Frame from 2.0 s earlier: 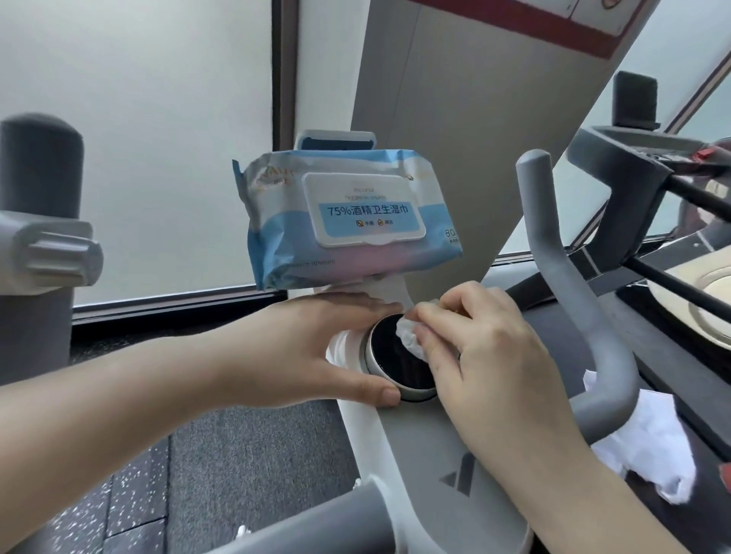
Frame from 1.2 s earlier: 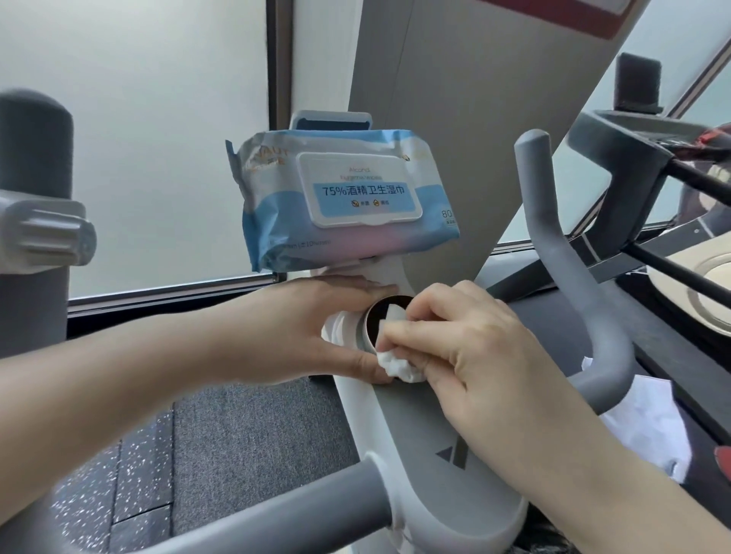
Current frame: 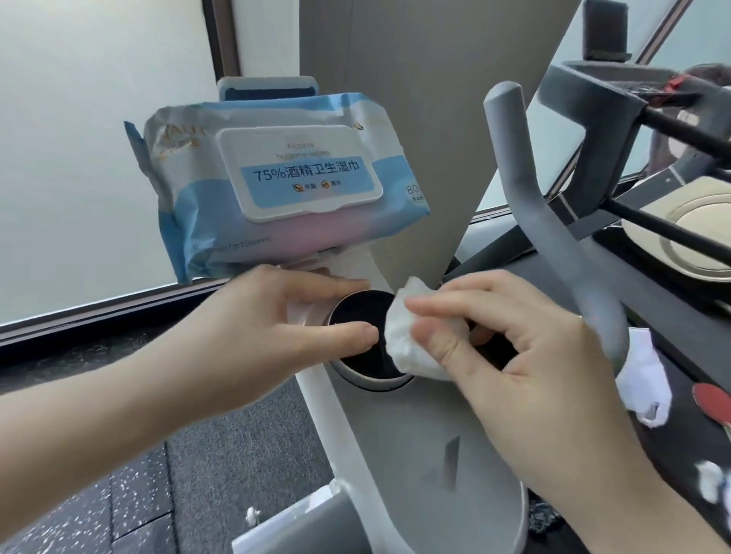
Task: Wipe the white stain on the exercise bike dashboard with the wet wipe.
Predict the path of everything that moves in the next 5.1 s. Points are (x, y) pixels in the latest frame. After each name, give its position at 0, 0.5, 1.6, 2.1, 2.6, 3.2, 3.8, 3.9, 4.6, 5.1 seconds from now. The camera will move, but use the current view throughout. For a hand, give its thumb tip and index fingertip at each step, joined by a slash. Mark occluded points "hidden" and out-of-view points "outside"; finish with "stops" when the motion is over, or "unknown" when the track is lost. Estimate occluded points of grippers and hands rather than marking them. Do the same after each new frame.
white wet wipe: (416, 334) (426, 298) (496, 333) (440, 297) (443, 360) (461, 375) (395, 351) (380, 327) (406, 392) (399, 389)
left hand: (389, 340)/(413, 283) (388, 335)/(406, 289) (347, 326)/(412, 306) unknown
right hand: (410, 326)/(404, 309) (392, 295)/(397, 289) (484, 336)/(482, 298) (429, 293)/(413, 293) (429, 359)/(411, 364) (429, 367)/(415, 361) (406, 354)/(376, 339) (395, 327)/(369, 314) (409, 376)/(399, 371) (417, 373)/(413, 387)

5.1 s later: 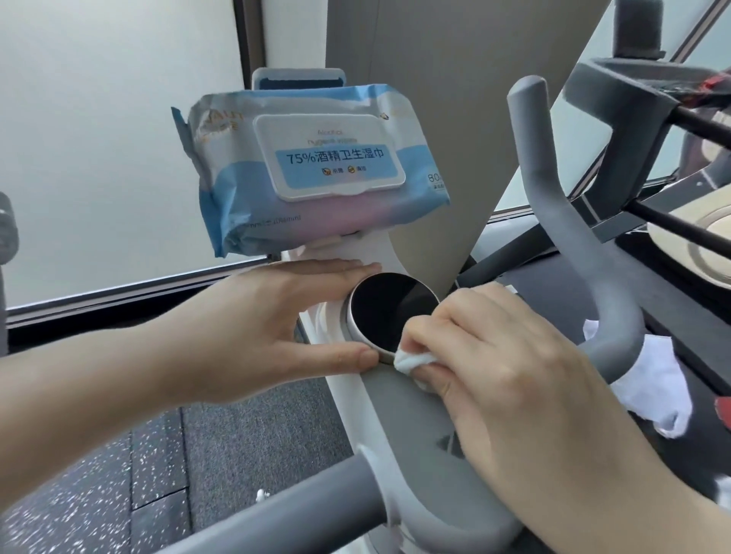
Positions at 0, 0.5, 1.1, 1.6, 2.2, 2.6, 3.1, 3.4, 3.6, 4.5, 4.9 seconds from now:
white wet wipe: (415, 363) (445, 317) (373, 334) (398, 313) (412, 359) (445, 317) (365, 299) (390, 345) (436, 347) (424, 354) (448, 292)
left hand: (386, 364)/(408, 264) (384, 360)/(407, 267) (370, 341)/(398, 274) (358, 362)/(387, 260) (354, 361)/(382, 257) (355, 364)/(385, 263) (362, 358)/(401, 283) (359, 359)/(386, 264) stops
right hand: (432, 349)/(428, 362) (465, 305)/(441, 304) (386, 323)/(368, 332) (399, 305)/(391, 310) (409, 359)/(396, 368) (476, 311)/(451, 329) (379, 294)/(373, 312) (390, 330)/(371, 346) (435, 337)/(419, 362) (420, 345)/(402, 364) (501, 275)/(463, 319)

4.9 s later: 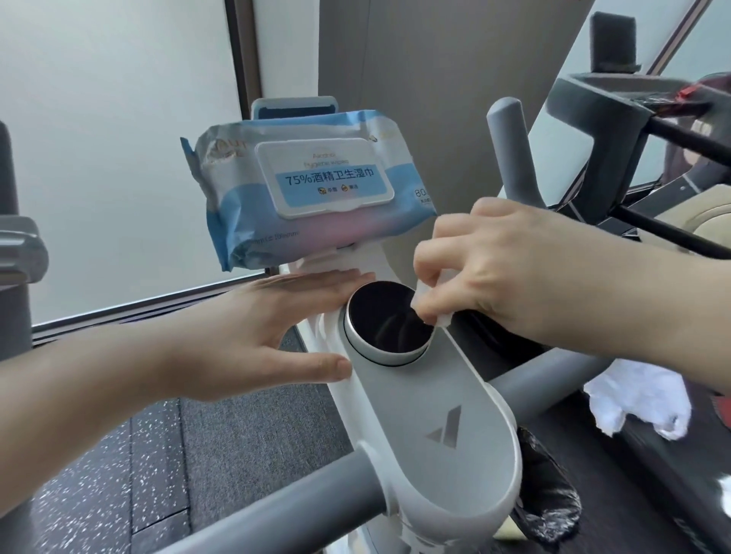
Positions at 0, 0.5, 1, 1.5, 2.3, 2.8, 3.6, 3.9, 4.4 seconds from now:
white wet wipe: (437, 297) (466, 260) (430, 302) (419, 358) (369, 306) (402, 331) (391, 270) (435, 291) (424, 279)
left hand: (354, 365)/(379, 275) (373, 365)/(400, 281) (396, 370)/(411, 277) (392, 375)/(405, 276) (376, 355)/(394, 300) (378, 357)/(397, 283) (377, 359)/(398, 277) (377, 360)/(391, 275) (379, 364)/(406, 293)
right hand: (485, 280)/(452, 322) (449, 249)/(442, 235) (432, 282)/(418, 296) (402, 352)/(400, 372) (350, 312)/(351, 315) (388, 341)/(401, 340) (389, 270)/(379, 275) (423, 295)/(429, 307) (418, 254)/(418, 258)

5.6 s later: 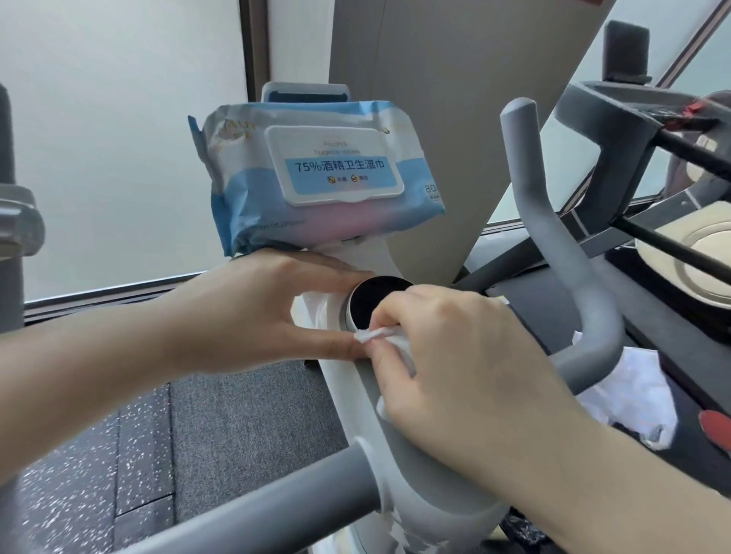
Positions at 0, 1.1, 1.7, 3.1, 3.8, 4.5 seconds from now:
white wet wipe: (391, 345) (427, 357) (384, 349) (403, 354) (442, 323) (395, 360)
right hand: (371, 353)/(382, 356) (417, 351)/(417, 350) (372, 341)/(381, 344) (386, 354)/(381, 351) (442, 313)/(434, 321) (346, 314)/(357, 317)

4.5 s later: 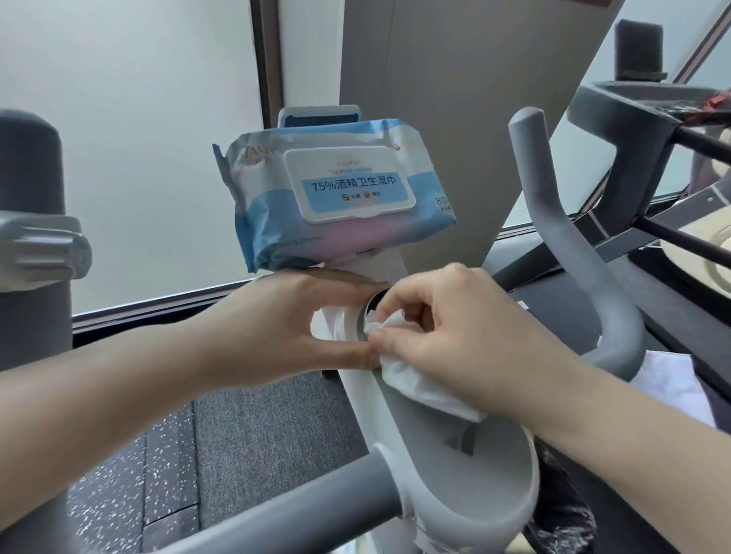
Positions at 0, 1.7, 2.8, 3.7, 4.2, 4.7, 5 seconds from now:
white wet wipe: (411, 368) (462, 359) (414, 376) (412, 407) (476, 396) (453, 304) (458, 351)
left hand: (392, 357)/(409, 292) (396, 375)/(425, 304) (396, 367)/(418, 289) (398, 363)/(423, 293) stops
right hand: (363, 325)/(373, 327) (447, 349)/(445, 359) (414, 356)/(406, 356) (393, 349)/(390, 358) (441, 355)/(419, 364) (456, 272)/(434, 300) (457, 341)/(439, 349)

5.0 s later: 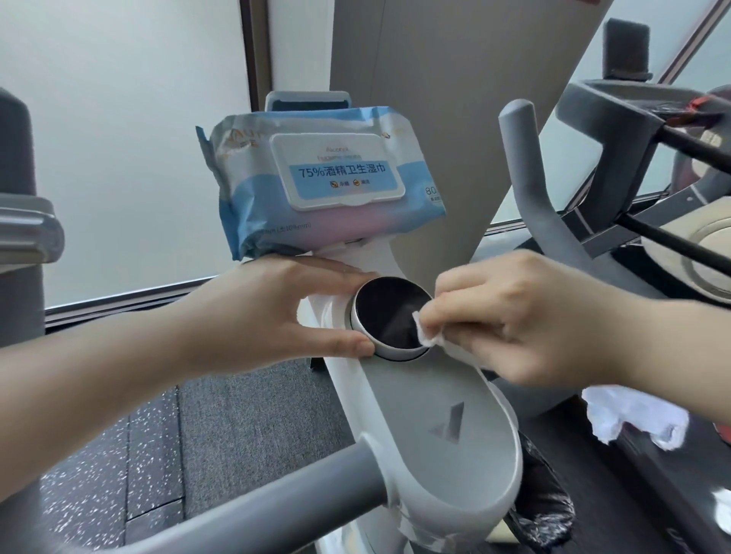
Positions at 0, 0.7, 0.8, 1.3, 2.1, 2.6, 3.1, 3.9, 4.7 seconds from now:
white wet wipe: (445, 340) (430, 296) (401, 278) (359, 288) (417, 278) (460, 309) (474, 325) (409, 321) (449, 380)
left hand: (384, 354)/(413, 282) (383, 353)/(410, 275) (385, 353)/(407, 271) (385, 349)/(383, 317) (387, 350)/(405, 266) (393, 390)/(403, 315) (382, 362)/(395, 298) (386, 353)/(390, 297) (380, 358)/(392, 295)
right hand: (445, 330)/(427, 338) (412, 278)/(403, 279) (406, 286)/(394, 287) (394, 298)/(366, 308) (422, 271)/(403, 278) (455, 347)/(428, 312) (460, 353)/(446, 337) (367, 290)/(366, 282) (415, 469)/(356, 389)

